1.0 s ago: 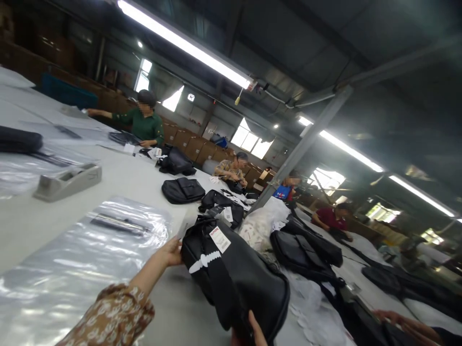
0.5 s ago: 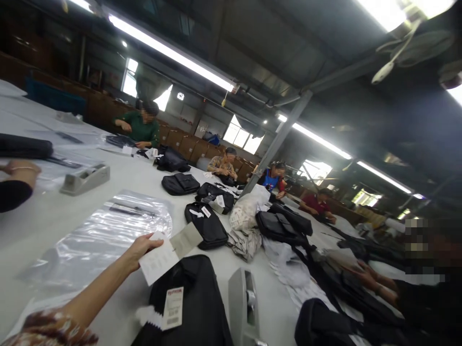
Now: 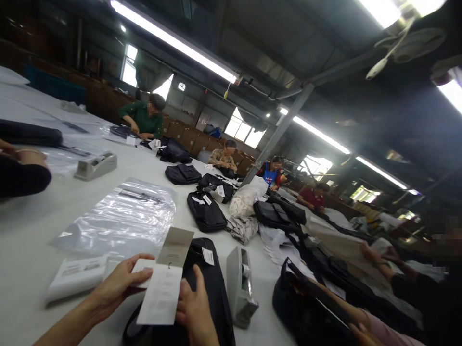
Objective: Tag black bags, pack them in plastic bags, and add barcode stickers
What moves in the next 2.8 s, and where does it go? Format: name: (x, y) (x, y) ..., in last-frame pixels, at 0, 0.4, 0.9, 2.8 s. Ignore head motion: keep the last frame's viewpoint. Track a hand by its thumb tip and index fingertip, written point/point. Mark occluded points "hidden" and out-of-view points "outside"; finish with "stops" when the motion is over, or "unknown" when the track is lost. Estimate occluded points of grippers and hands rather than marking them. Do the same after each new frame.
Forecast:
black zippered bag with strap: (201, 296) (201, 296) (191, 275) (190, 250)
bunch of paper hang tags: (163, 281) (160, 306) (157, 287) (162, 251)
left hand: (155, 267)/(154, 257) (150, 269)/(148, 279) (158, 276)/(164, 275) (170, 240)/(169, 239)
right hand: (186, 280)/(192, 267) (171, 292)/(173, 286) (205, 269)/(212, 251) (207, 246)/(203, 250)

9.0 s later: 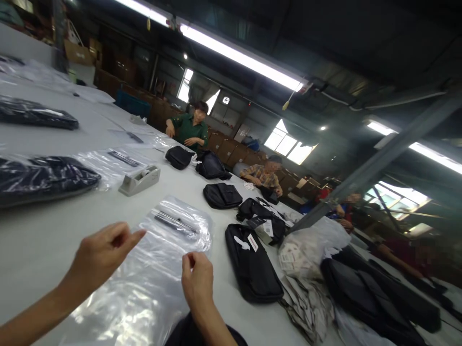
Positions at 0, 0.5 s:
left hand: (147, 240)/(128, 250) (162, 259)/(160, 233)

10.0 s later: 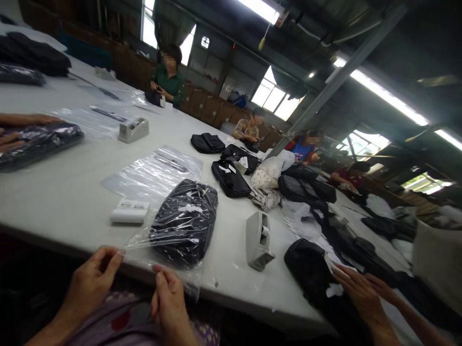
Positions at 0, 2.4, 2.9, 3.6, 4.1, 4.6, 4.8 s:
black zippered bag with strap: (185, 223) (185, 223) (191, 218) (200, 211) stops
clear plastic bag: (178, 234) (179, 232) (186, 229) (195, 225) (192, 229) stops

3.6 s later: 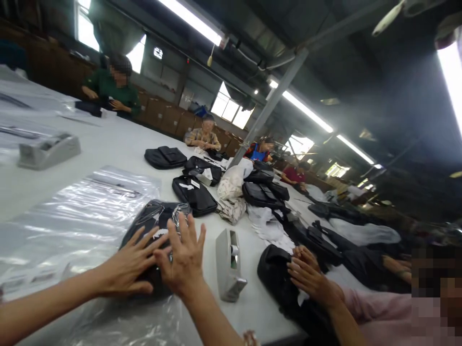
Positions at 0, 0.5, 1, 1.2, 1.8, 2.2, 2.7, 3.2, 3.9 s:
clear plastic bag: (148, 267) (145, 272) (140, 274) (140, 278) (138, 275) (139, 270) (149, 251) stops
left hand: (152, 275)/(168, 243) (99, 340)/(124, 311) (13, 341)/(58, 321) (49, 319)/(84, 322) (52, 323)/(83, 319) (72, 314)/(97, 311) (103, 253)/(100, 268) (117, 252)/(106, 262) (120, 251)/(111, 258)
right hand: (155, 256)/(167, 225) (154, 319)/(161, 278) (202, 329)/(195, 312) (183, 314)/(172, 307) (179, 319)/(167, 313) (162, 322)/(150, 326) (186, 267)/(178, 273) (178, 263)/(179, 270) (193, 273)/(188, 272)

